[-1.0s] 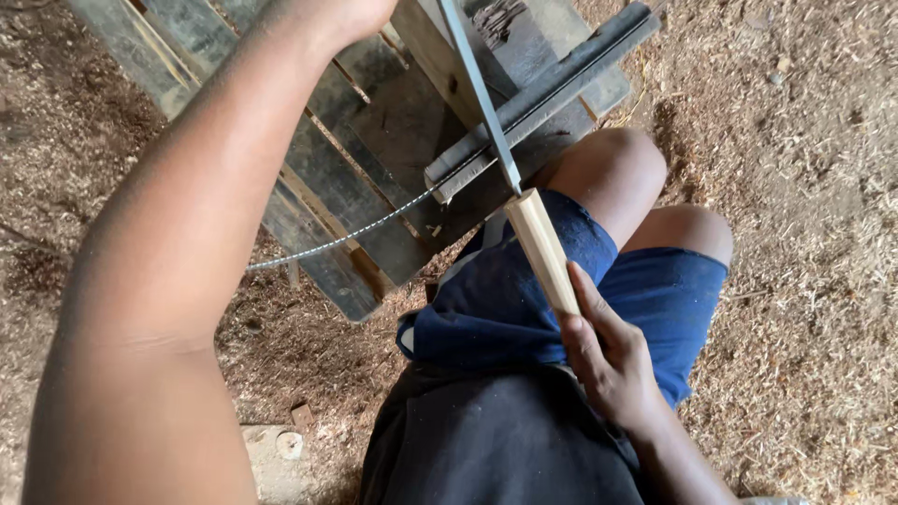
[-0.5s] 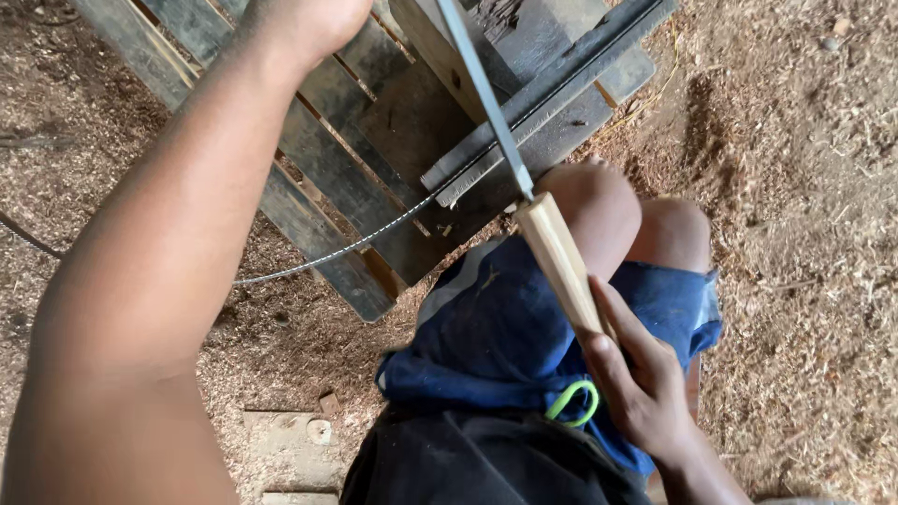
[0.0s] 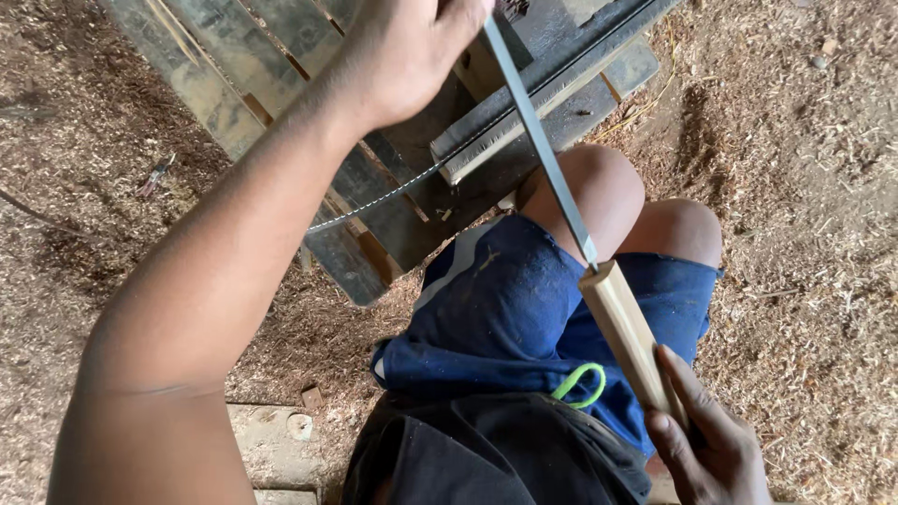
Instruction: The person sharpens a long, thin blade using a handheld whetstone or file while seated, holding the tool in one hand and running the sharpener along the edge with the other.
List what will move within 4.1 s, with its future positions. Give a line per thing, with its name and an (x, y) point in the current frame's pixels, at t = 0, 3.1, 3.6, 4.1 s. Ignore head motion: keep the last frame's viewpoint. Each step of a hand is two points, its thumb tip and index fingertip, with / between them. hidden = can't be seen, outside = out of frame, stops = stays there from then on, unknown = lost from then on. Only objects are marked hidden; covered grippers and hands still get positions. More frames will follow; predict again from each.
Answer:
metal file with wooden handle: (592, 264) (525, 193) (530, 186) (538, 191)
right hand: (654, 415)/(671, 355) (574, 329)/(588, 273) (576, 330)/(589, 275) (586, 336)/(597, 278)

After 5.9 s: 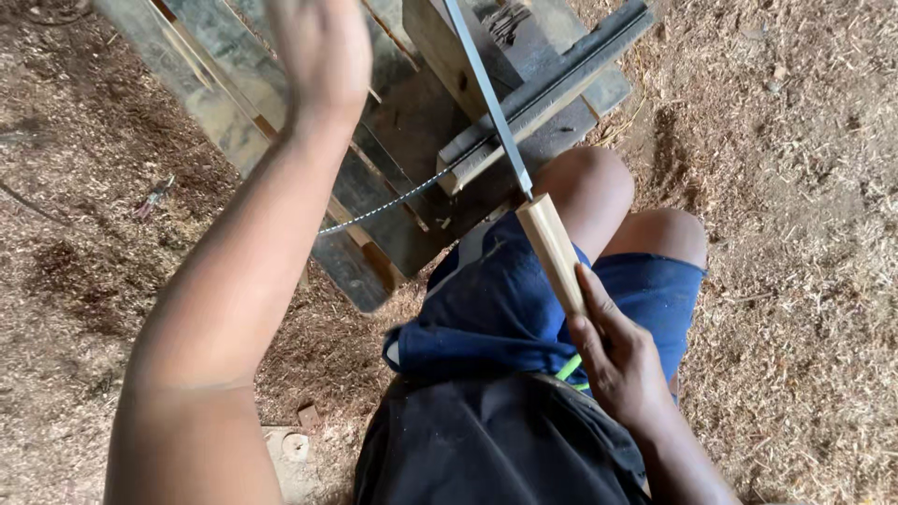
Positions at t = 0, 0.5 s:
metal file with wooden handle: (528, 194) (575, 236)
right hand: (576, 317)/(585, 268) (633, 371)/(638, 318)

